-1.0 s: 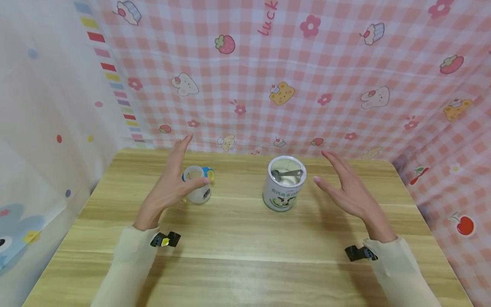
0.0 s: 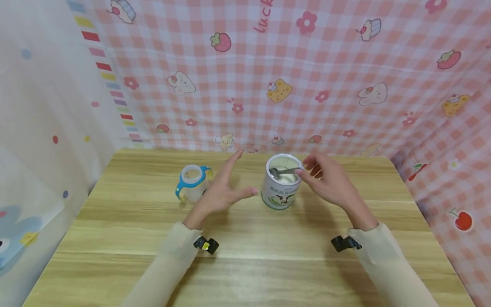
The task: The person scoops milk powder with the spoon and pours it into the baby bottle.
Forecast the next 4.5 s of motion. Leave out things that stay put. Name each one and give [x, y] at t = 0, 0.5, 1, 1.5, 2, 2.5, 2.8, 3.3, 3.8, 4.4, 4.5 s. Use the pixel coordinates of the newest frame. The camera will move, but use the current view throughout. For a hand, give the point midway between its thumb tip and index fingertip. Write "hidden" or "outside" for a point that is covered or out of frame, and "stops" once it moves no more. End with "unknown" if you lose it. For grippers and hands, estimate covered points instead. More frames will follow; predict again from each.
left hand: [249, 168] [266, 176] [276, 178] stops
right hand: [297, 168] [294, 171] [293, 172] [290, 172] [286, 171] [285, 169] [288, 166] [295, 168] [294, 173] stops

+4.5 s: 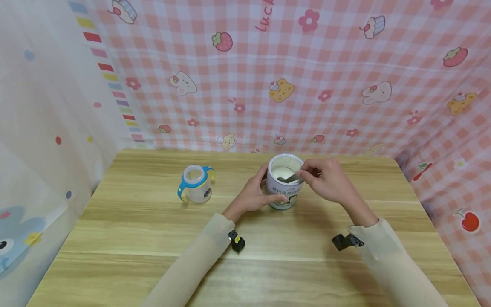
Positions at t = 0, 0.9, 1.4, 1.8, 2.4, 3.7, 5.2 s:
small metal measuring spoon: [292, 178] [291, 177] [291, 173] [294, 173] [294, 167] [275, 156] [216, 160]
left hand: [279, 178] [279, 178] [279, 178] [279, 178] [278, 177] [227, 156] [194, 175]
right hand: [295, 175] [299, 170] [301, 168] [305, 168] [307, 166] [292, 156] [231, 158]

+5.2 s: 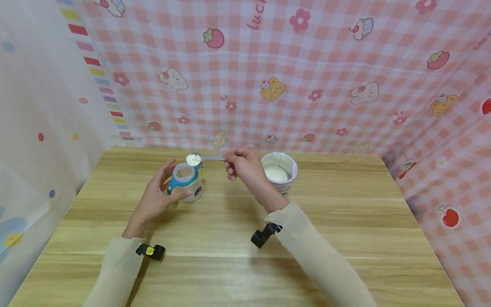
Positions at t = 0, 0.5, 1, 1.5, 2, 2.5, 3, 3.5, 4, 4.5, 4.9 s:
small metal measuring spoon: [207, 158] [196, 163] [194, 168] [193, 170] [191, 172] [191, 175] [191, 176] [192, 173] [194, 172] [193, 171] [201, 166]
right hand: [223, 156] [211, 161] [208, 166] [204, 168] [200, 174] [201, 178] [202, 181] [204, 180] [206, 174] [208, 172] [215, 167]

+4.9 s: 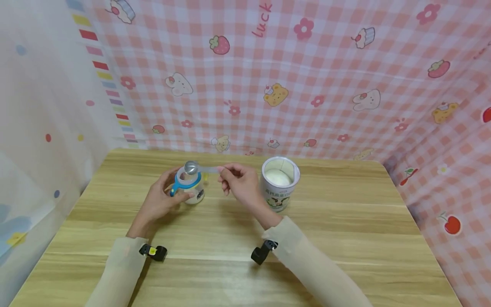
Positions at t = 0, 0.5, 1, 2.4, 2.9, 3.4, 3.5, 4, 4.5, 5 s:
small metal measuring spoon: [204, 169] [216, 162] [235, 155] [287, 159] [288, 168] [286, 171] [286, 171] [287, 171] [285, 171] [282, 177]
left hand: [190, 179] [187, 169] [193, 162] [227, 164] [243, 170] [259, 177] [261, 178] [270, 179] stops
right hand: [218, 170] [230, 164] [250, 157] [299, 160] [299, 168] [294, 169] [294, 170] [291, 172] [287, 172] [282, 175]

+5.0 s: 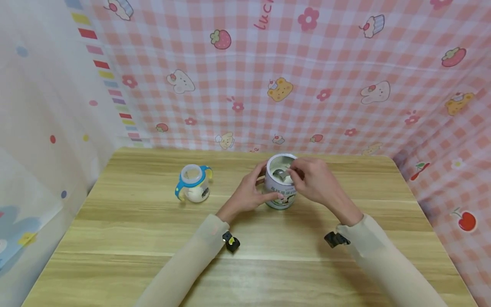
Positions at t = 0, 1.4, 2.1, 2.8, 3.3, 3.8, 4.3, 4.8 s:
small metal measuring spoon: [287, 174] [284, 173] [287, 173] [290, 171] [292, 169] [294, 166] [288, 160] [278, 156]
left hand: [276, 176] [275, 176] [275, 176] [275, 176] [275, 176] [275, 176] [270, 169] [252, 159]
right hand: [287, 173] [286, 169] [294, 167] [301, 167] [304, 167] [306, 165] [302, 160] [293, 155]

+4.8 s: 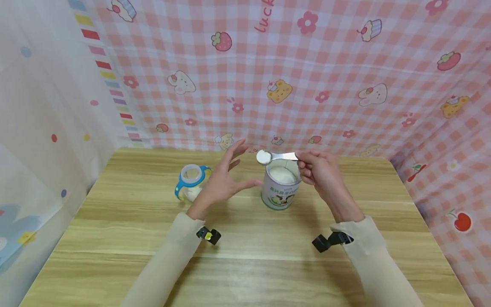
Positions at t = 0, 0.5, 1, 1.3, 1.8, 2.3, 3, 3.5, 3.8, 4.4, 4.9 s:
small metal measuring spoon: [278, 156] [265, 156] [248, 155] [240, 157] [223, 158] [209, 161] [202, 167] [201, 170] stops
left hand: [252, 159] [226, 156] [209, 157] [198, 160] [191, 167] [192, 175] [195, 180] stops
right hand: [292, 156] [279, 154] [264, 153] [256, 154] [241, 156] [226, 159] [217, 163] [215, 167] [213, 167] [209, 170] [208, 175]

